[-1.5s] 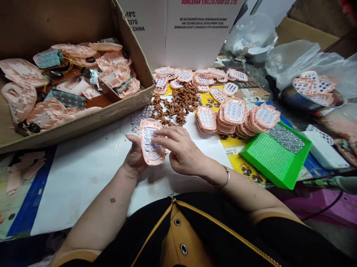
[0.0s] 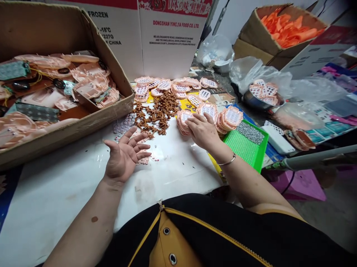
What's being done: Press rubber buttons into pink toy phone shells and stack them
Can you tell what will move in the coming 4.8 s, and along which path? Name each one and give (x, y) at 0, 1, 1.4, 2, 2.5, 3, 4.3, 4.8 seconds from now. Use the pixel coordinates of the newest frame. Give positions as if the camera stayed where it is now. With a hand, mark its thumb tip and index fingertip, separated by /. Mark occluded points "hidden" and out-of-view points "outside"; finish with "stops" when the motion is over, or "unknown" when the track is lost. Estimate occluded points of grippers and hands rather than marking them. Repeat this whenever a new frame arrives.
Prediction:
pink toy phone shell: hidden hidden hidden hidden hidden (156, 107) (107, 143) (106, 143)
left hand: (106, 132)/(137, 129) (81, 130)/(111, 128) (78, 134)/(106, 130) (89, 137)/(112, 131) (82, 136)/(107, 131) (113, 131)/(122, 131) (75, 131)/(98, 124) unknown
right hand: (189, 127)/(183, 125) (150, 122)/(151, 124) (139, 100)/(135, 97) (141, 96)/(137, 96) (160, 106)/(149, 108) (166, 108)/(166, 93) (154, 135)/(149, 133) (157, 154)/(158, 156)

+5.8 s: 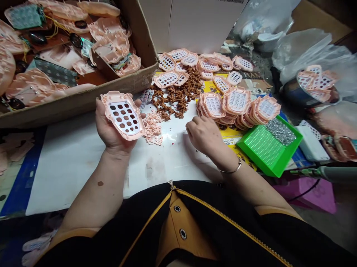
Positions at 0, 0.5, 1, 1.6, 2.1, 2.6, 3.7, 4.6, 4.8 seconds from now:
pink toy phone shell: (123, 116) (126, 117) (143, 123) (147, 122) (117, 114) (111, 114) (145, 125) (137, 118) (138, 118)
white rubber keypad: hidden hidden hidden hidden hidden hidden (159, 123) (175, 133) (191, 119)
left hand: (89, 96)/(122, 95) (97, 100)/(122, 95) (124, 105)/(140, 104) (130, 104)/(146, 105) (86, 95)/(122, 95) (83, 98)/(116, 96) (132, 105)/(145, 105) (116, 100)/(133, 99) (119, 101)/(134, 100)
right hand: (186, 130)/(186, 133) (190, 139)/(181, 138) (161, 133)/(157, 135) (151, 154)/(148, 137) (161, 117)/(157, 109) (152, 99)/(150, 100) (167, 109)/(162, 108) (187, 138)/(179, 135) (197, 117)/(192, 116)

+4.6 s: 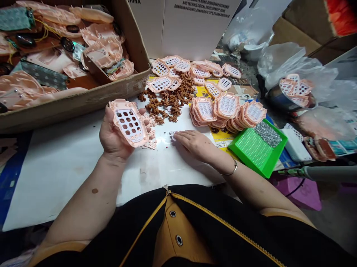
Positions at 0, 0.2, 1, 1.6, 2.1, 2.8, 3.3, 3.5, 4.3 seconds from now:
pink toy phone shell: (129, 123) (130, 124) (144, 131) (140, 129) (202, 106) stops
white rubber keypad: (169, 137) (183, 123) (142, 126) (140, 126) (203, 103) stops
pink toy phone shell: (160, 84) (160, 84) (160, 84) (160, 84) (160, 84) (154, 83) (153, 84) (156, 83) (91, 111)
left hand: (108, 105)/(125, 103) (111, 105)/(127, 104) (129, 110)/(141, 111) (124, 109)/(147, 112) (130, 109)/(146, 110) (106, 102)/(125, 107) (119, 107)/(132, 111) (132, 110)/(142, 115) (25, 111)/(88, 86)
right hand: (181, 142)/(172, 139) (190, 121)/(185, 120) (156, 136)/(139, 131) (150, 158)/(141, 142) (205, 114)/(198, 111) (157, 88)/(157, 93) (156, 89)/(154, 90) (160, 93)/(158, 97) unknown

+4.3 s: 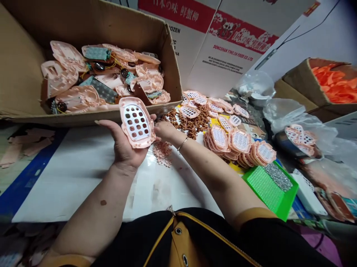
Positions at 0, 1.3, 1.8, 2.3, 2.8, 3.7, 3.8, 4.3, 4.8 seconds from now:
pink toy phone shell: (137, 122) (191, 151) (176, 151) (177, 150) (179, 152) (176, 151) (177, 151) (158, 132) (152, 130)
white rubber keypad: hidden (182, 141) (193, 153) (186, 148) (187, 142) (175, 145) (174, 146) (156, 130) (150, 128)
left hand: (95, 114)/(141, 104) (182, 142)/(183, 138) (172, 136)/(178, 136) (162, 127)/(180, 132) (171, 134)/(184, 134) (170, 134)/(179, 137) (170, 134)/(180, 137) (147, 118)/(160, 121) (139, 118)/(155, 119)

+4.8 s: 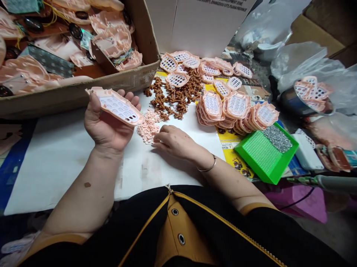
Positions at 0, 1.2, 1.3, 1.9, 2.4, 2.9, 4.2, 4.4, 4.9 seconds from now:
pink toy phone shell: (116, 107) (139, 115) (139, 114) (150, 118) (149, 118) (146, 118) (214, 86) (216, 99) hidden
white rubber keypad: (115, 105) (138, 113) (138, 113) (149, 116) (149, 117) (145, 117) (214, 84) (216, 97) hidden
left hand: (89, 92)/(121, 92) (124, 98)/(131, 98) (124, 98)/(132, 98) (140, 110)/(149, 104) (140, 114)/(151, 102) (132, 109)/(142, 97) (137, 107)/(156, 102) (138, 110)/(155, 102) (141, 108)/(146, 105)
right hand: (154, 143)/(156, 142) (166, 128)/(163, 130) (167, 126)/(164, 127) (163, 130)/(159, 134) (165, 136)/(160, 137) (167, 136)/(154, 133) (212, 103)/(205, 98) (217, 110)/(211, 111) (180, 83)/(179, 84)

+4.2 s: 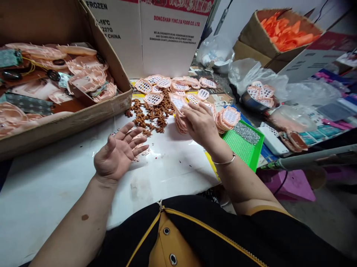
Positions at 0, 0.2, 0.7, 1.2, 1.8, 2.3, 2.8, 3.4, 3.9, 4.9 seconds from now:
pink toy phone shell: (180, 105) (186, 112) hidden hidden (187, 117) stops
white rubber keypad: (180, 103) (186, 111) hidden hidden (187, 116) stops
pink toy phone shell: (153, 98) (153, 98) (147, 99) (140, 118) (108, 138) (122, 141) (94, 140) (80, 141) (95, 139) (130, 144)
white rubber keypad: hidden hidden hidden hidden hidden hidden hidden hidden (142, 126) (131, 141)
left hand: (114, 134)/(134, 124) (116, 135)/(133, 125) (120, 133)/(126, 128) (142, 143)/(126, 123) (85, 124)/(111, 120) (100, 128)/(123, 123) (62, 130)/(88, 127) (34, 138)/(67, 129) (61, 129)/(89, 126) (111, 127)/(132, 128)
right hand: (182, 117)/(177, 114) (190, 121)/(186, 123) (156, 103)/(156, 103) (147, 112)/(148, 112) (148, 154)/(147, 154) (130, 159)/(128, 158) (140, 130)/(140, 128) (115, 138)/(116, 133) (137, 116)/(141, 114) (141, 146)/(136, 148)

